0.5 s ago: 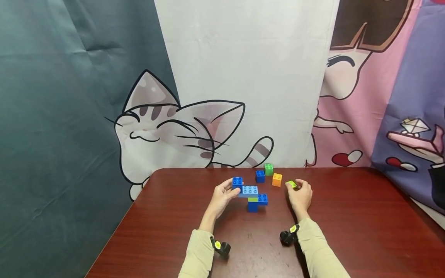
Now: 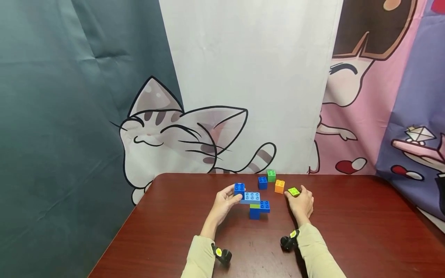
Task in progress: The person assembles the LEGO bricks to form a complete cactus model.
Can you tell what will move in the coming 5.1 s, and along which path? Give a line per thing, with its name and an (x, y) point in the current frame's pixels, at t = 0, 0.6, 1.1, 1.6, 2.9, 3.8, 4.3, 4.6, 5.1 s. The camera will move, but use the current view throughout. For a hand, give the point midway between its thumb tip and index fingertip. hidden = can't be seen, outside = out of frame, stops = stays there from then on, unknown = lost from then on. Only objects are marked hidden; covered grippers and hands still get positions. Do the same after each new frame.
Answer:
lime green flat LEGO plate: (294, 192) (293, 192) (298, 191) (300, 194) (284, 201) (271, 202) stops
right hand: (295, 190) (295, 193) (301, 193) (299, 193) (284, 198) (270, 197) (268, 200) stops

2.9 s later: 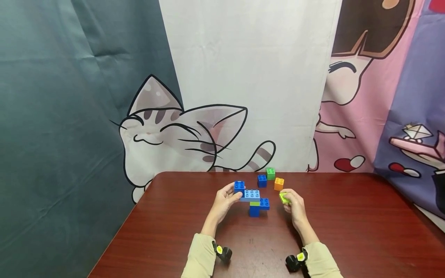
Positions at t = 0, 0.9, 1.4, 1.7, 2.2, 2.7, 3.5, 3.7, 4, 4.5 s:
lime green flat LEGO plate: (284, 198) (271, 200) (269, 200) stops
right hand: (283, 196) (270, 195) (268, 197) stops

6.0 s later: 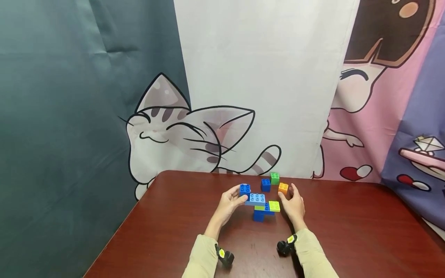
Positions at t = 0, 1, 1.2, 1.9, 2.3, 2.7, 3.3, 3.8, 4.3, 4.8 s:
orange LEGO brick: (283, 188) (283, 188) (285, 188) (288, 196) (288, 200) (287, 201) (285, 199) (284, 199) (281, 201) (280, 202)
right hand: (287, 190) (285, 189) (286, 190) (289, 194) (290, 197) (290, 196) (288, 194) (286, 194) (281, 197) (277, 198)

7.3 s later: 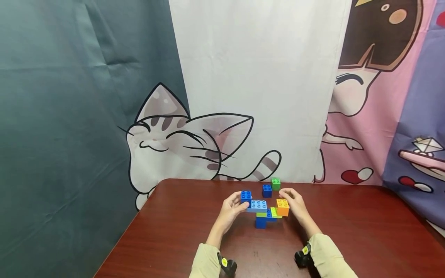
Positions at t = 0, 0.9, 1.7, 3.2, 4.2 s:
dark blue square LEGO brick: (267, 191) (267, 191) (266, 191) (275, 182) (264, 198)
right hand: (281, 192) (267, 187) (266, 191) (275, 183) (262, 199)

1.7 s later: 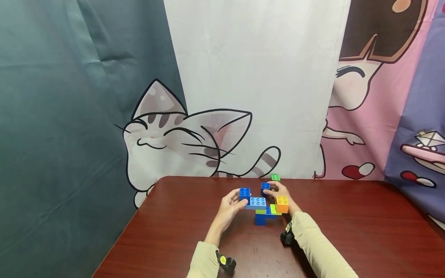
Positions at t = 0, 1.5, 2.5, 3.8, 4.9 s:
dark blue square LEGO brick: (266, 188) (274, 179) (263, 196) stops
right hand: (266, 188) (274, 180) (261, 197) stops

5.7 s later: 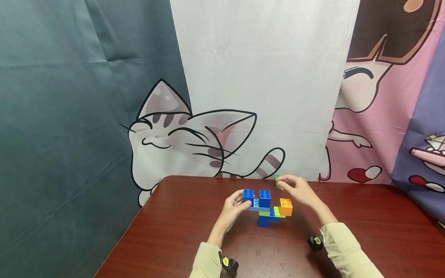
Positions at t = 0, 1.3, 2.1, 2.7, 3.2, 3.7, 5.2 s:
green square LEGO brick: (277, 182) (280, 181) (283, 183) (285, 180) (273, 181) (269, 185) (266, 189)
right hand: (278, 184) (282, 179) (286, 183) (286, 176) (274, 178) (269, 182) (264, 188)

